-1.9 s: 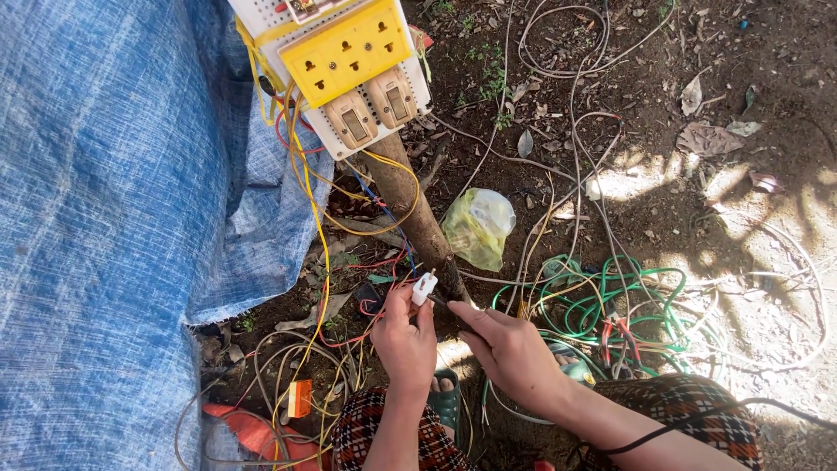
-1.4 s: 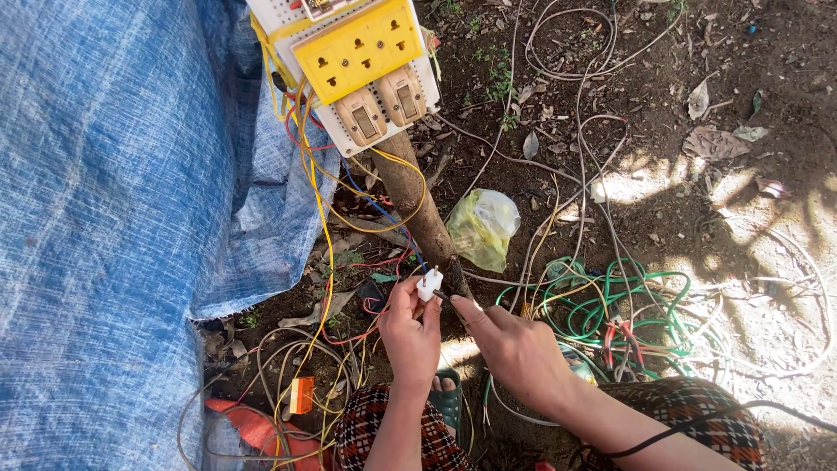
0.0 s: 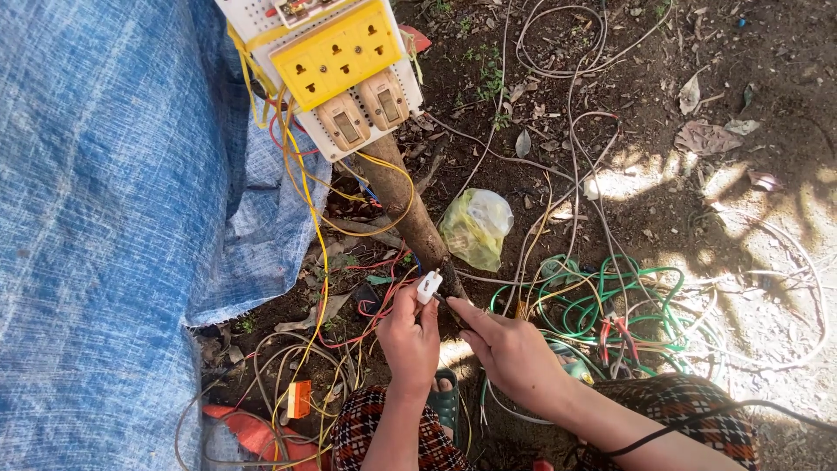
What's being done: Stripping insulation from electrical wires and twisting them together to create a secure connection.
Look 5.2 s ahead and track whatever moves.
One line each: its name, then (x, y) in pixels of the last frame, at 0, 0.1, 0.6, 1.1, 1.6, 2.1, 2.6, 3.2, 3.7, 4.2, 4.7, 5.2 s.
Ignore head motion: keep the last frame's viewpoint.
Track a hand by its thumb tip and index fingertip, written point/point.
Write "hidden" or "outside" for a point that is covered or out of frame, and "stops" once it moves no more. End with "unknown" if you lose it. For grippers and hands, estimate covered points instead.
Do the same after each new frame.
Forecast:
white two-pin plug with blue cord: (429, 287) (430, 286) (431, 282) (452, 298) (458, 287) (470, 277) (474, 272) (498, 268) (523, 269) (540, 274) (562, 249) (552, 266)
black-handled screwdriver: (451, 305) (452, 306) (467, 315) (511, 299) (506, 303) (518, 293) (521, 288) (542, 288) (555, 287) (566, 292) (581, 271) (563, 286)
left hand: (432, 304)/(425, 284) (432, 305)/(424, 289) (435, 302)/(429, 286) (464, 309)/(458, 298) (456, 335)/(434, 299) unknown
right hand: (469, 338)/(456, 298) (472, 341)/(456, 301) (470, 330)/(457, 295) (475, 309)/(470, 292) (469, 312)/(459, 306) (484, 299)/(474, 301) (488, 295)/(477, 296) (499, 292)/(490, 287) (512, 296)/(508, 281) (517, 297)/(518, 281) (547, 267)/(544, 259) (512, 290)/(517, 281)

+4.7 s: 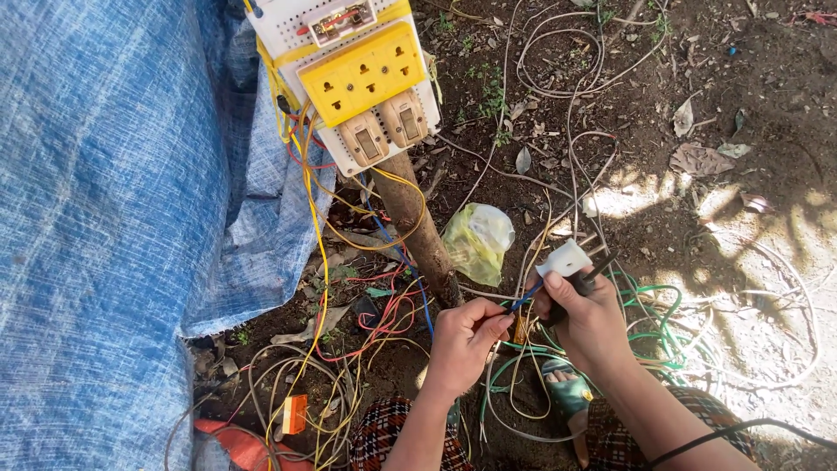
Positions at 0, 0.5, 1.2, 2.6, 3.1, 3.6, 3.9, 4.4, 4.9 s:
white two-pin plug with blue cord: (565, 260) (554, 277) (563, 252) (462, 301) (450, 299) (431, 296) (435, 298) (411, 300) (454, 253)
black-handled screwdriver: (583, 281) (566, 296) (573, 270) (512, 318) (501, 320) (495, 320) (493, 316) (488, 329) (517, 305)
left hand: (512, 323)/(510, 324) (505, 311)/(497, 313) (523, 329)/(515, 320) (471, 304)/(484, 291) (451, 296)/(467, 286) (428, 293)/(444, 281) (439, 298)/(449, 286) (396, 292)/(419, 287) (464, 298)/(455, 268)
right hand: (550, 278)/(547, 270) (516, 300)/(520, 291) (528, 279)/(550, 284) (477, 328)/(477, 325) (468, 327)/(471, 325) (463, 327)/(465, 322) (468, 329)/(476, 330) (461, 344)/(463, 347) (481, 319)/(477, 321)

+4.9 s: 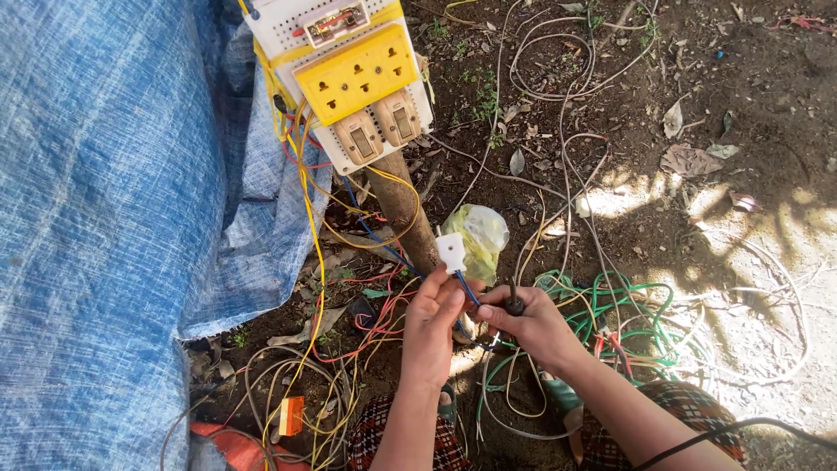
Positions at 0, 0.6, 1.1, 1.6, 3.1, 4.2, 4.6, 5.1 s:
white two-pin plug with blue cord: (451, 251) (344, 259) (428, 255) (548, 255) (486, 294) (533, 260) (502, 278) (486, 292)
black-handled screwdriver: (514, 302) (496, 322) (529, 298) (579, 273) (527, 320) (551, 295) (533, 292) (521, 301)
left hand: (461, 295)/(453, 266) (378, 287)/(370, 273) (439, 298)/(430, 272) (501, 313)/(507, 312) (486, 305)/(486, 294) (514, 320)/(516, 325) (499, 308)/(505, 313) (473, 304)/(467, 272)
right hand: (479, 317)/(475, 318) (466, 335)/(466, 340) (492, 301)/(482, 269) (544, 268)/(534, 261) (488, 321)/(483, 282) (536, 266)/(529, 256) (502, 293)/(491, 291) (489, 311)/(486, 308)

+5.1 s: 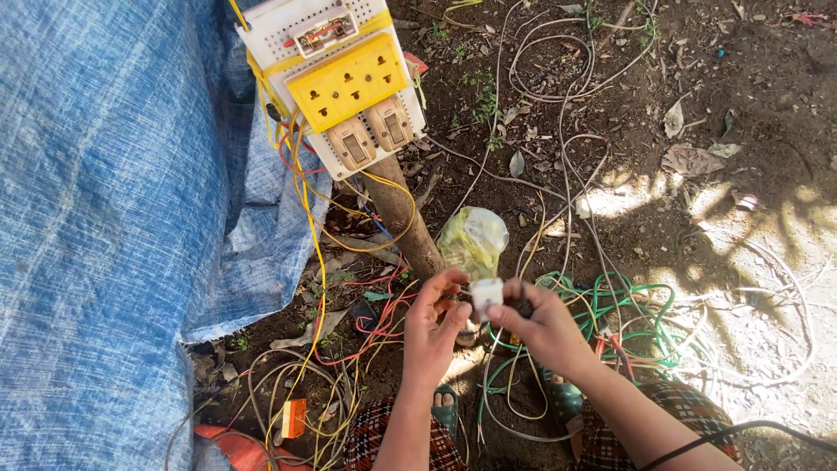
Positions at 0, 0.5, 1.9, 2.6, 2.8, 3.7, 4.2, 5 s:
white two-pin plug with blue cord: (485, 296) (467, 314) (462, 305) (449, 298) (451, 296) (434, 291) (450, 293) (457, 294)
black-handled screwdriver: (521, 305) (508, 319) (511, 317) (512, 319) (511, 320) (504, 322) (512, 316) (511, 313)
left hand: (471, 308)/(466, 276) (443, 296)/(454, 299) (468, 308)/(441, 262) (460, 308)/(456, 291) (471, 312)/(457, 287) (447, 299)/(442, 286) (470, 308)/(461, 286) (476, 307)/(468, 288)
right hand: (488, 314)/(485, 311) (477, 329)/(476, 321) (476, 328)/(480, 331) (477, 328)/(480, 332) (479, 328)/(483, 331) (479, 328)/(485, 327) (478, 320)/(476, 326) (479, 315)/(477, 314)

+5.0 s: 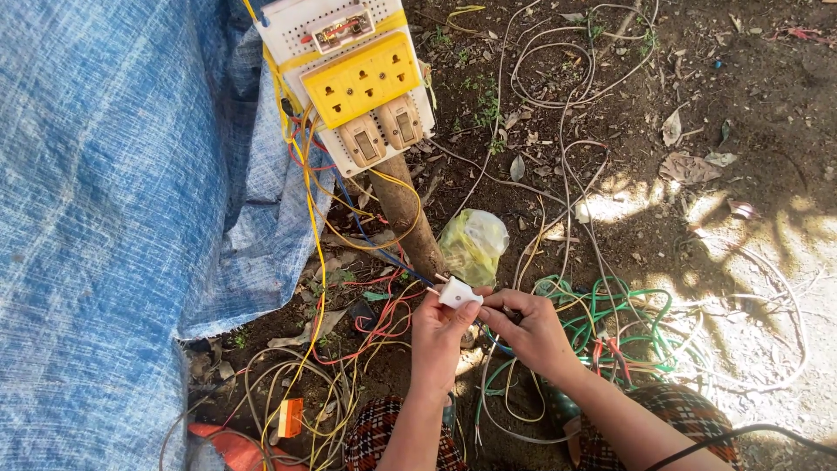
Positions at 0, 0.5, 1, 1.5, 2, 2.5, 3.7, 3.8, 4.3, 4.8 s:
white two-pin plug with blue cord: (459, 294) (460, 295) (460, 294) (459, 291) (449, 287) (442, 283) (456, 284) (458, 283) (464, 144) (490, 202)
black-handled screwdriver: (513, 314) (519, 315) (519, 312) (517, 308) (503, 310) (491, 305) (506, 295) (505, 293) (511, 155) (538, 206)
left hand: (478, 308)/(469, 289) (468, 303)/(471, 288) (460, 297)/(470, 290) (450, 292)/(462, 294) (432, 283)/(457, 280) (424, 280)/(443, 281) (458, 293)/(462, 274) (460, 292)/(465, 267) (407, 293)/(406, 280) (370, 300)/(368, 291)
right hand: (481, 316)/(479, 315) (485, 316)/(479, 313) (487, 313)/(482, 312) (487, 307)/(483, 310) (471, 312)/(466, 305) (461, 308)/(456, 302) (472, 302)/(465, 292) (474, 298)/(470, 292) (479, 156)/(493, 156) (506, 210)/(511, 208)

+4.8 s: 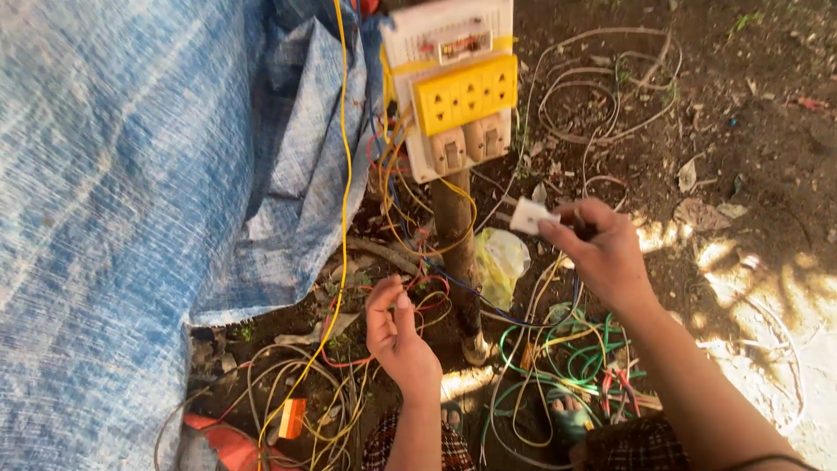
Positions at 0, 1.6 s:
white two-pin plug with blue cord: (532, 217) (601, 223)
left hand: (405, 301)/(404, 292) (494, 370)/(488, 347)
right hand: (548, 227)/(552, 225) (617, 233)/(614, 234)

